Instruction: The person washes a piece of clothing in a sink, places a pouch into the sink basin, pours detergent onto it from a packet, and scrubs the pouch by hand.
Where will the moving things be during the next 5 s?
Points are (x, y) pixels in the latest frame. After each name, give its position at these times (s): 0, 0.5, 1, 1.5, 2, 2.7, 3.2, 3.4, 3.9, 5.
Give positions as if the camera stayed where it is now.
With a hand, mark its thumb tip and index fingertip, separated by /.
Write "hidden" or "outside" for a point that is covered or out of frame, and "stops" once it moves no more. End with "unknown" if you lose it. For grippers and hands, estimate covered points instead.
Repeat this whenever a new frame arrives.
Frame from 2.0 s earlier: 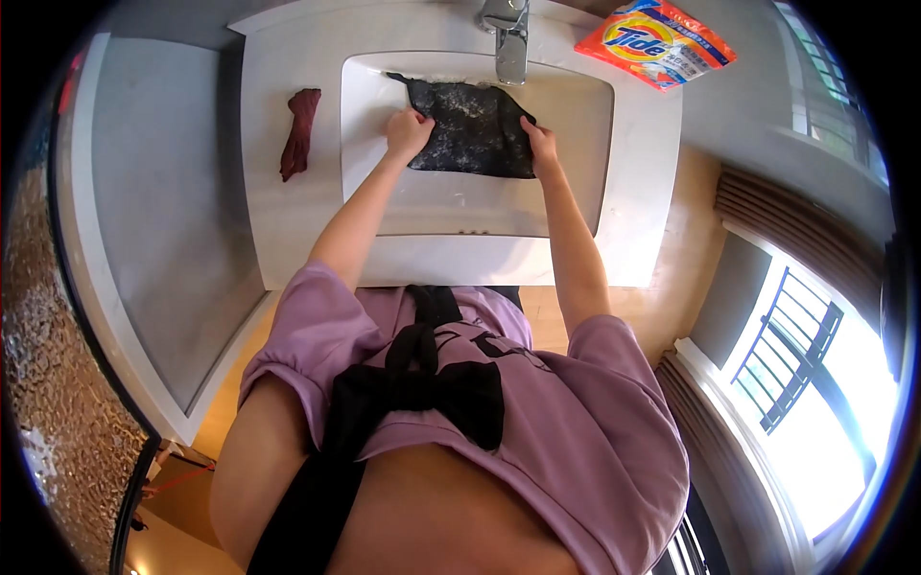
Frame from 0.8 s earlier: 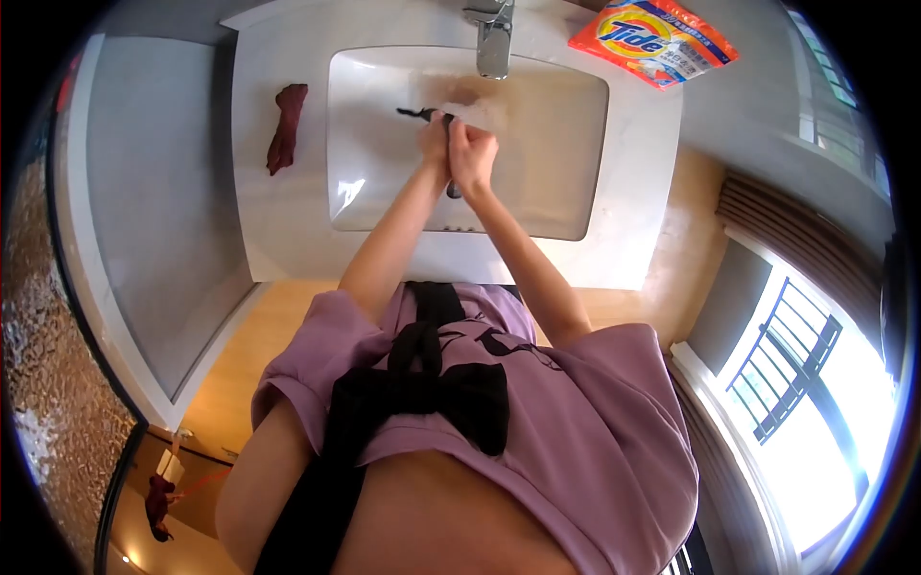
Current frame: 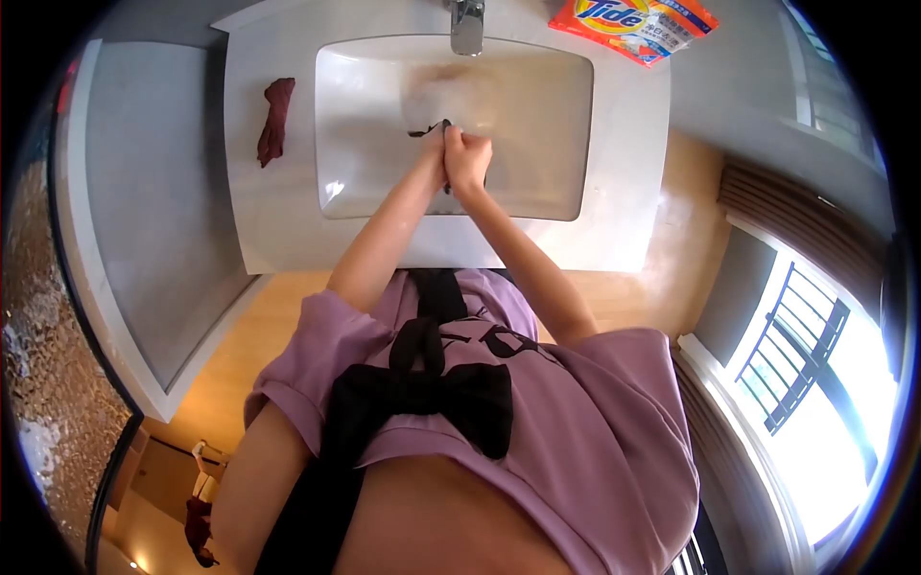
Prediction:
dark gray cloth pouch: (446, 141) (465, 144) (480, 144) (458, 146) (471, 155) (464, 148) (465, 154) (466, 158) (465, 131) (455, 138)
left hand: (455, 128)/(463, 135) (460, 125)/(470, 130) (429, 134)/(456, 149) (438, 119)/(462, 124) (461, 125)/(472, 131) (460, 118)/(475, 123) (446, 137)/(451, 138) (432, 134)/(443, 135) (446, 119)/(465, 121) (447, 115)/(469, 118)
right hand: (454, 126)/(455, 144) (481, 93)/(476, 109) (490, 97)/(500, 94) (463, 122)/(468, 131) (470, 121)/(476, 137) (462, 105)/(470, 122) (499, 122)/(480, 134) (473, 149)/(464, 152) (452, 115)/(467, 117) (448, 120)/(446, 104)

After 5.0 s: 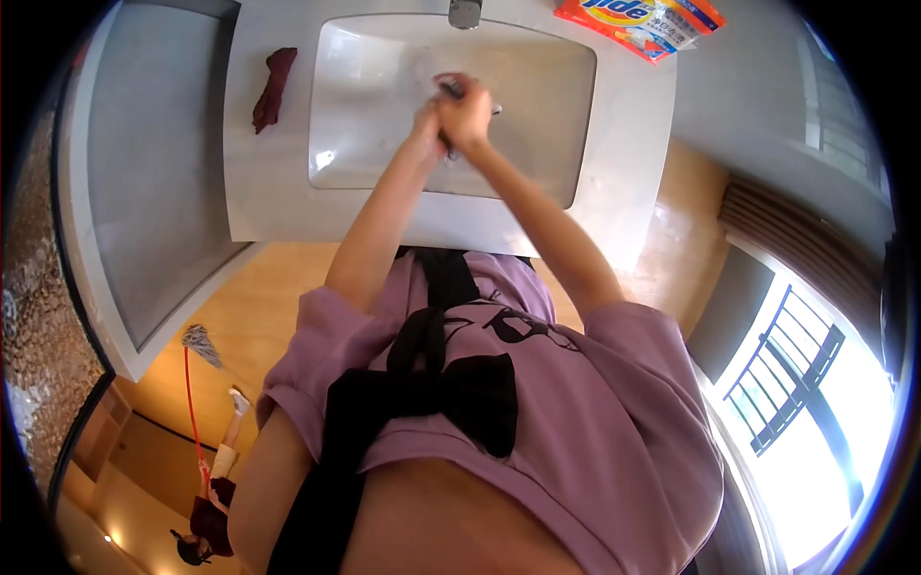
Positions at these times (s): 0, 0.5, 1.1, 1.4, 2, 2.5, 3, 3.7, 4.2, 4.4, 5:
dark gray cloth pouch: (448, 112) (454, 126) (452, 114) (442, 91) (422, 114) (433, 114) (437, 119) (430, 127) (433, 129) (428, 124) (430, 113)
left hand: (441, 89)/(464, 94) (440, 141)/(443, 125) (439, 126)/(426, 125) (392, 68)/(407, 78) (414, 89)/(426, 102) (429, 88)/(440, 101) (422, 96)/(434, 111) (439, 99)/(450, 110) (420, 116)/(439, 101) (418, 111)/(429, 93) (413, 89)/(425, 102)
right hand: (442, 94)/(441, 78) (452, 135)/(441, 105) (471, 78)/(476, 85) (488, 55)/(486, 66) (402, 103)/(415, 114) (429, 98)/(433, 115) (437, 90)/(444, 109) (436, 99)/(441, 115) (426, 119)/(429, 107) (432, 106)/(434, 109) (447, 88)/(445, 97)

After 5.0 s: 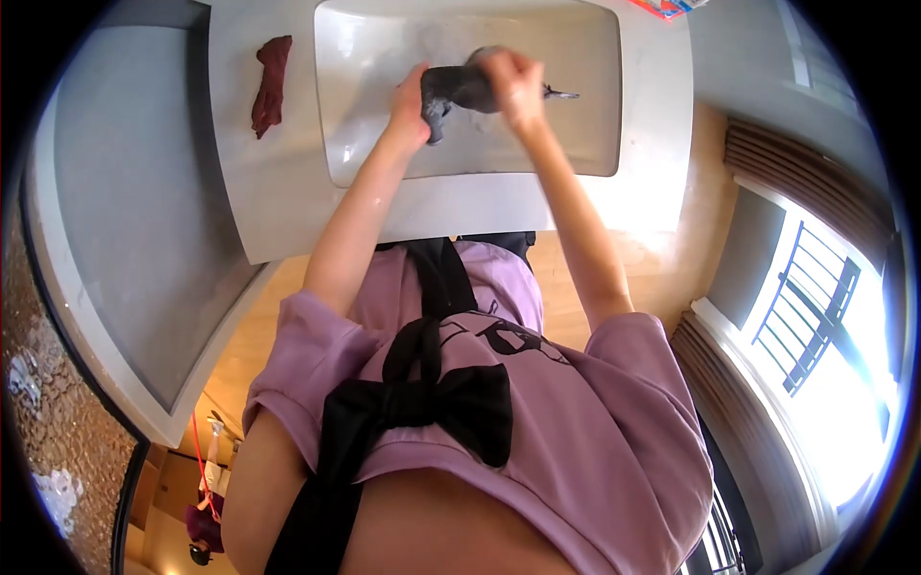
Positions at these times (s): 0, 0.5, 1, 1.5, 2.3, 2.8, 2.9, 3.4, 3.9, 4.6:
dark gray cloth pouch: (460, 88) (470, 114) (456, 95) (470, 80) (459, 98) (454, 87) (466, 113) (452, 97) (463, 116) (471, 117)
left hand: (433, 65)/(448, 78) (457, 70)/(474, 72) (443, 69)/(454, 76) (451, 64)/(469, 72) (424, 66)/(437, 79) (439, 72)/(452, 84) (451, 65)/(465, 75) (435, 78)/(459, 92) (441, 83)/(463, 82) (453, 75)/(472, 82)
right hand: (484, 58)/(479, 68) (455, 51)/(460, 68) (447, 84)/(452, 106) (457, 77)/(460, 96) (483, 56)/(479, 73) (428, 86)/(447, 104) (457, 62)/(466, 77) (445, 89)/(457, 106) (451, 67)/(460, 84) (461, 66)/(470, 84)

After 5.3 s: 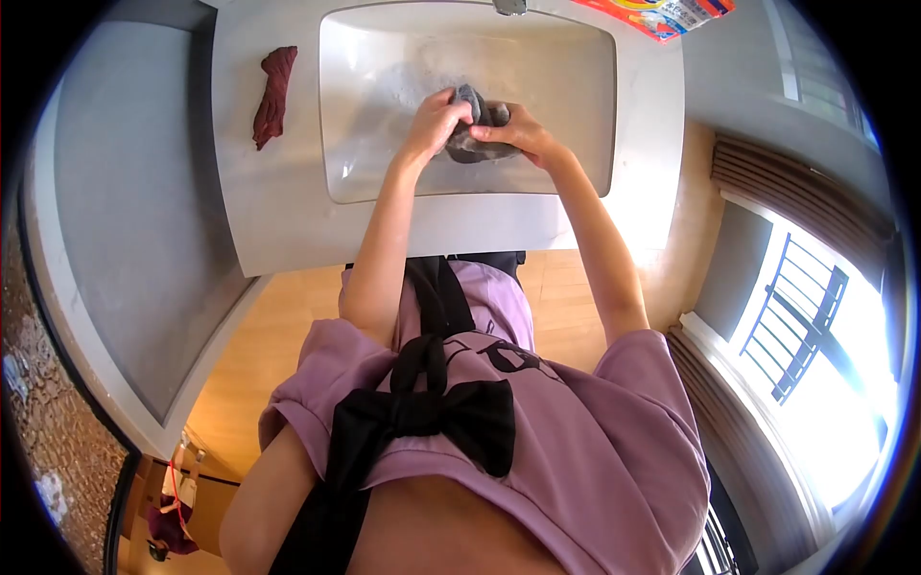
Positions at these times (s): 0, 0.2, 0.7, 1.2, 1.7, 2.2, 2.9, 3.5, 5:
dark gray cloth pouch: (475, 126) (489, 117) (446, 127) (459, 113) (449, 121) (464, 132) (469, 129) (487, 112) (482, 118)
left hand: (468, 110)/(467, 112) (458, 116)/(458, 117) (409, 89)/(437, 99) (443, 102)/(464, 102) (419, 106)/(444, 103) (440, 100)/(464, 101) (459, 104)/(481, 109) (469, 110)/(476, 109) (467, 102)/(482, 109)
right hand: (470, 134)/(473, 111) (497, 96)/(496, 96) (442, 117)/(450, 121) (435, 87)/(452, 106) (426, 111)/(442, 115) (440, 98)/(453, 109) (452, 104)/(470, 116) (522, 71)/(512, 83) (473, 89)/(479, 103)

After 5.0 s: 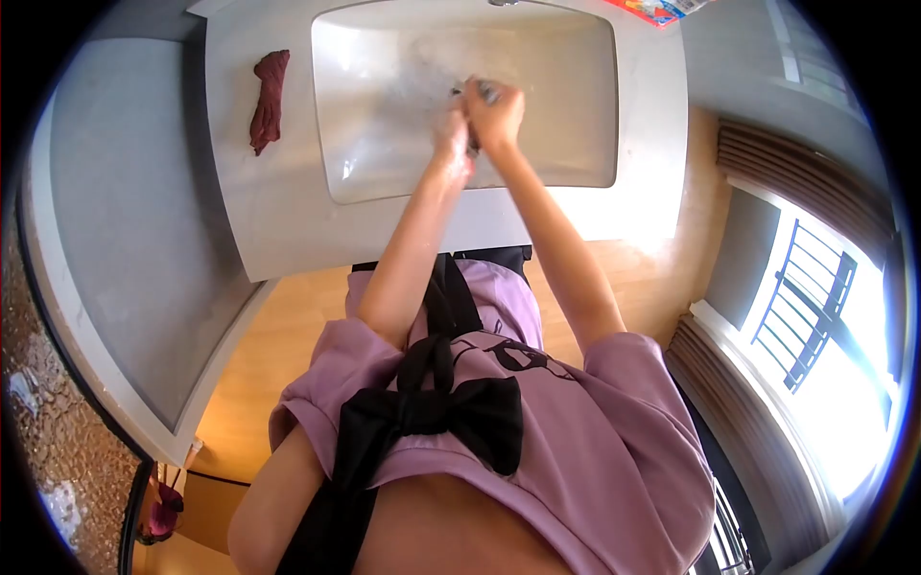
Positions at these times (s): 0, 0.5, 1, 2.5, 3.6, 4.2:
dark gray cloth pouch: (478, 112) (473, 121) (481, 120) (452, 135) (461, 109) (472, 95)
left hand: (462, 97)/(477, 103) (456, 95)/(472, 101) (483, 94)/(456, 104) (444, 89)/(464, 94) (430, 85)/(458, 84) (480, 79)/(480, 68)
right hand: (466, 83)/(474, 97) (457, 107)/(468, 125) (499, 107)/(514, 69) (438, 77)/(443, 89) (429, 86)/(431, 90) (502, 84)/(462, 81)

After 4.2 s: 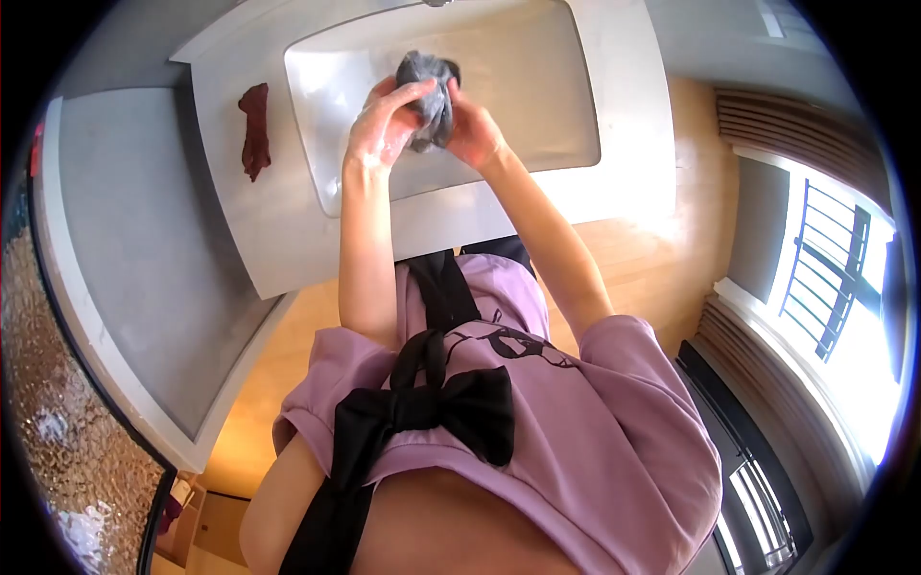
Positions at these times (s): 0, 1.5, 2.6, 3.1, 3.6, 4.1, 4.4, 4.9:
dark gray cloth pouch: (427, 98) (413, 112) (458, 102) (470, 87) (431, 112) (437, 137) (448, 134) (444, 124)
left hand: (424, 81)/(427, 71) (400, 99)/(415, 102) (431, 86)/(442, 72) (461, 108)/(455, 114) (416, 95)/(435, 98) (418, 89)/(437, 93) (424, 88)/(436, 98) (436, 84)/(450, 89)
right hand: (457, 82)/(422, 86) (386, 119)/(402, 126) (494, 58)/(458, 67) (492, 45)/(485, 66) (397, 123)/(423, 134) (417, 77)/(432, 93) (423, 77)/(437, 93) (446, 64)/(452, 83)

